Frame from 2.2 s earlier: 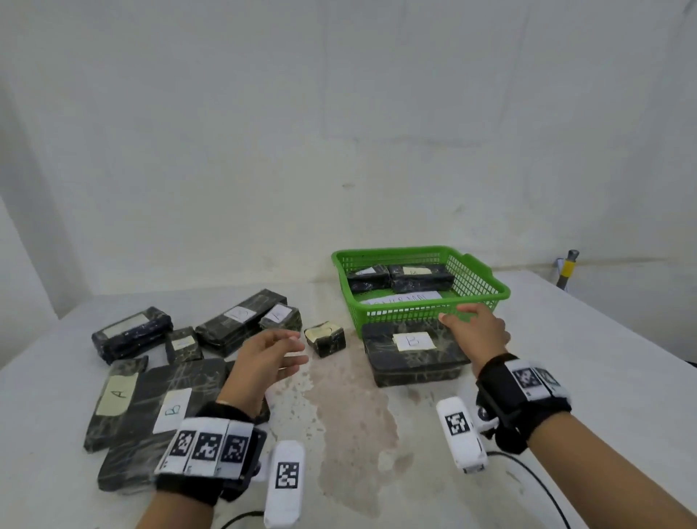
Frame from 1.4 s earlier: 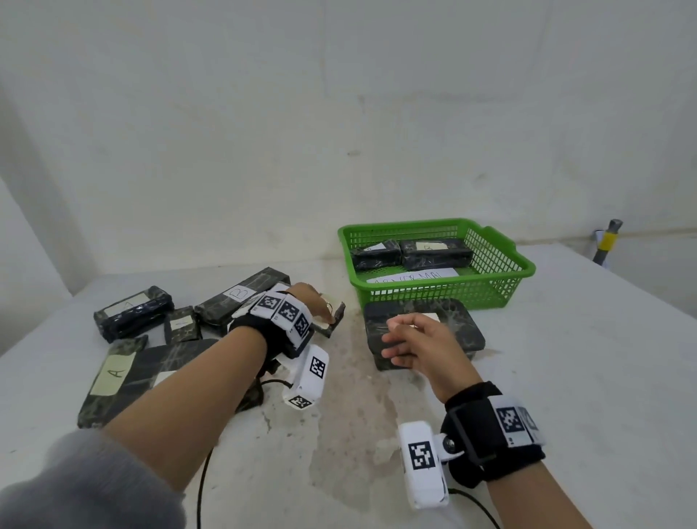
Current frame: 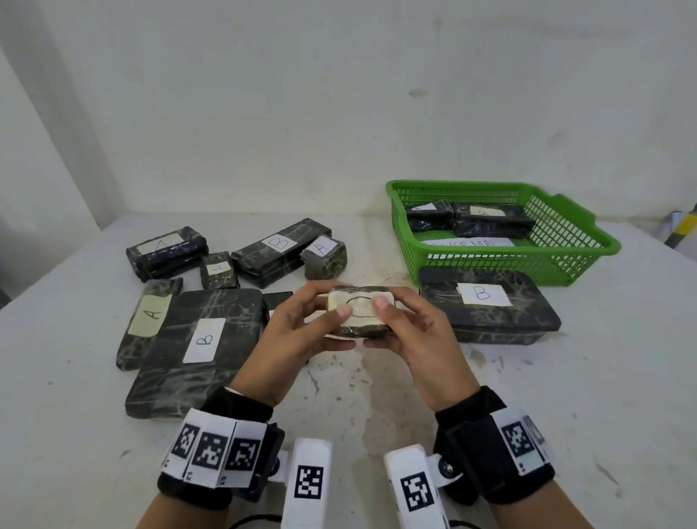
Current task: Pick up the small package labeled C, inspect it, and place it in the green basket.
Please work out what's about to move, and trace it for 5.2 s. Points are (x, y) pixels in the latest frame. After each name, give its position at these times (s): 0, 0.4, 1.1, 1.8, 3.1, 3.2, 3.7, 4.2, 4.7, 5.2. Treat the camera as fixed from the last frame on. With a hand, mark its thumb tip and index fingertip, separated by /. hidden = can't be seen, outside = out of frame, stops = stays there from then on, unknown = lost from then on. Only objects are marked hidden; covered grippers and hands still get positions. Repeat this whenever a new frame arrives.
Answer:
small dark package with cream label C: (360, 311) (362, 327) (362, 322) (357, 314) (358, 309) (361, 303) (360, 302) (361, 305) (366, 311) (370, 318)
left hand: (349, 309)/(353, 291) (351, 310)/(347, 321) (353, 317)/(349, 317) (349, 331)/(346, 307) (348, 316)/(338, 275) (340, 299)/(330, 265) (350, 308)/(343, 290) (350, 318)/(345, 295) (342, 303)/(354, 303) (353, 318)/(354, 314)
right hand: (380, 298)/(367, 293) (377, 303)/(367, 307) (377, 305)/(370, 306) (369, 317)/(365, 296) (379, 308)/(364, 295) (381, 308)/(368, 288) (378, 307)/(367, 284) (371, 316)/(366, 290) (389, 298)/(367, 297) (388, 300)/(367, 306)

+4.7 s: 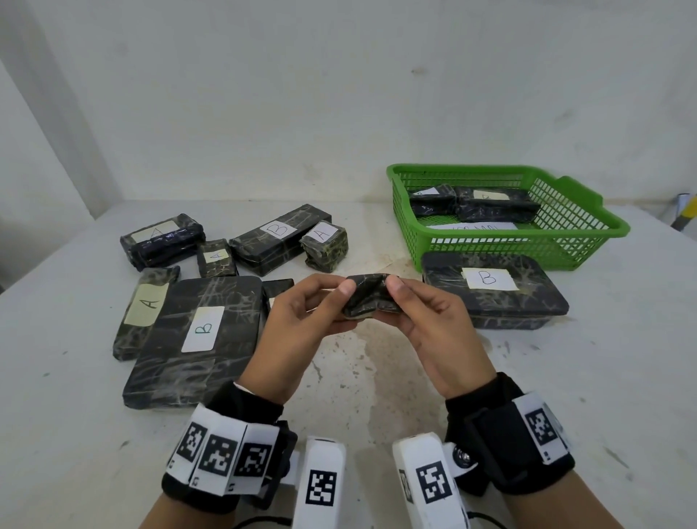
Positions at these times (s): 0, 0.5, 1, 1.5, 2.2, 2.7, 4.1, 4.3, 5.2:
small dark package with cream label C: (370, 296) (374, 303) (372, 302) (367, 295) (362, 296) (356, 298) (363, 312) (360, 302) (356, 292)
left hand: (345, 288)/(357, 288) (357, 303)/(358, 299) (362, 306)/(359, 297) (357, 314)/(349, 272) (347, 297)/(353, 266) (337, 292)/(349, 289) (346, 299)/(355, 308) (346, 288)/(354, 296) (347, 283)/(343, 277)
right hand: (394, 282)/(371, 282) (393, 284)/(370, 291) (382, 293)/(370, 293) (406, 271)/(375, 268) (375, 301)/(371, 261) (371, 304)/(364, 273) (369, 300)/(379, 305) (373, 305)/(374, 290) (381, 289)/(364, 270)

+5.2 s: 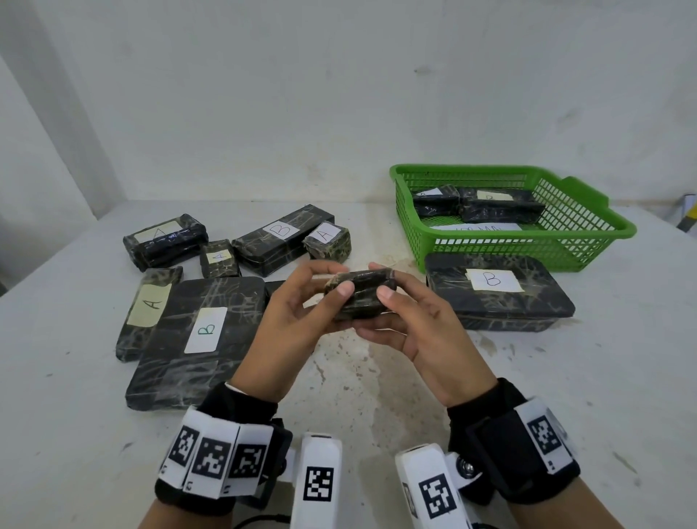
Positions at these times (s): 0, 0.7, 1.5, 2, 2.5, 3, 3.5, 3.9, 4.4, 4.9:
small dark package with cream label C: (360, 293) (369, 306) (362, 288) (364, 284) (380, 297) (372, 297) (369, 300) (375, 297) (381, 280) (371, 298)
left hand: (351, 284)/(347, 279) (354, 289)/(357, 306) (330, 280)/(349, 279) (358, 295)/(348, 262) (368, 292)/(366, 272) (354, 293)/(362, 275) (353, 291)/(360, 278) (368, 304)/(356, 264) (365, 292)/(360, 262) (366, 297)/(364, 268)
right hand: (386, 291)/(369, 271) (391, 286)/(371, 290) (403, 280)/(388, 259) (373, 295)/(387, 273) (402, 282)/(372, 284) (394, 288)/(365, 283) (393, 288)/(362, 287) (411, 269)/(370, 267) (393, 298)/(405, 242) (395, 290)/(378, 270)

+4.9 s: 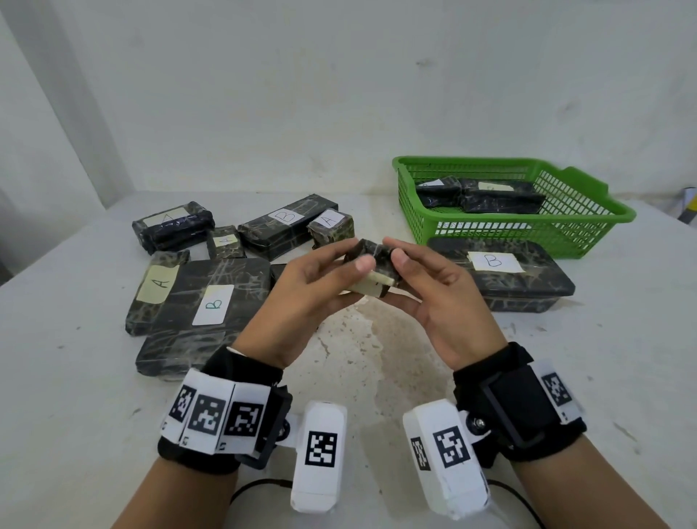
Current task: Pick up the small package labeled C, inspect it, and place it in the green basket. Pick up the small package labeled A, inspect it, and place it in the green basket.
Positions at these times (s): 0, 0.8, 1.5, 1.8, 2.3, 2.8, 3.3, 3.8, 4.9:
small dark package with cream label C: (375, 268) (369, 281) (362, 283) (374, 273) (387, 245) (467, 155) (442, 187) (425, 212) hidden
left hand: (370, 263)/(367, 242) (365, 262)/(377, 262) (349, 252)/(364, 269) (356, 247)/(366, 247) (392, 263)/(374, 222) (453, 165)/(419, 159) (420, 215)/(416, 183) (423, 213)/(418, 182) (332, 207)/(329, 213)
right hand: (398, 258)/(381, 242) (391, 265)/(378, 262) (384, 269)/(371, 251) (389, 264)/(383, 263) (425, 216)/(384, 229) (510, 111)/(491, 128) (452, 172)/(456, 179) (427, 202)/(438, 206) (363, 159)/(369, 158)

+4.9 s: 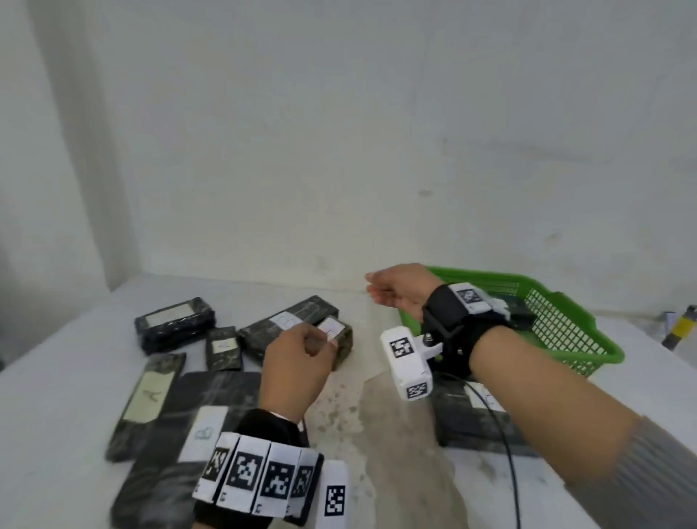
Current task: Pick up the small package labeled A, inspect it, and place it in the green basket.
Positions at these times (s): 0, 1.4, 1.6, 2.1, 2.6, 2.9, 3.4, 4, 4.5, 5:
small dark package with white label A: (333, 339) (366, 412) (371, 410) (374, 419) (377, 428) (378, 424) (376, 416) (378, 417) (381, 427) (384, 429)
left hand: (335, 337)/(331, 341) (351, 398)/(357, 412) (356, 395)/(369, 398) (355, 397)/(376, 407) (372, 411)/(381, 417) (365, 417)/(380, 417) (365, 416)/(378, 405) (364, 404)/(380, 405) (359, 405)/(386, 411) (371, 410)/(385, 396)
right hand: (367, 281)/(372, 283) (382, 405)/(379, 377) (397, 400)/(381, 391) (395, 399)/(381, 405) (404, 409)/(385, 407) (397, 413)/(387, 401) (396, 421)/(393, 390) (403, 416)/(395, 396) (407, 412)/(402, 418) (404, 413)/(403, 421)

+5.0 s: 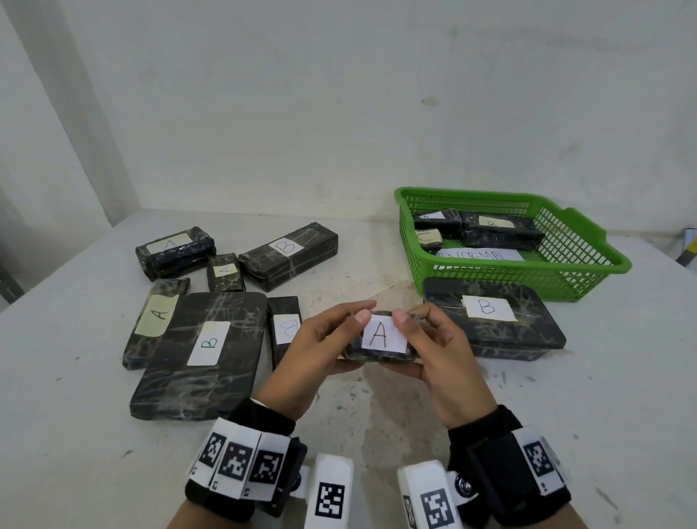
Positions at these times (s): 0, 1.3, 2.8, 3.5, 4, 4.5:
small dark package with white label A: (381, 336) (372, 334) (367, 331) (374, 329) (376, 321) (367, 325)
left hand: (364, 313)/(379, 303) (349, 310)/(360, 317) (356, 311)/(356, 320) (361, 334)/(361, 307) (349, 312)/(355, 304) (343, 307)/(356, 303)
right hand: (397, 316)/(397, 326) (389, 322)/(385, 316) (389, 325)/(382, 309) (394, 319)/(386, 304) (392, 325)/(398, 283) (381, 322)/(377, 301)

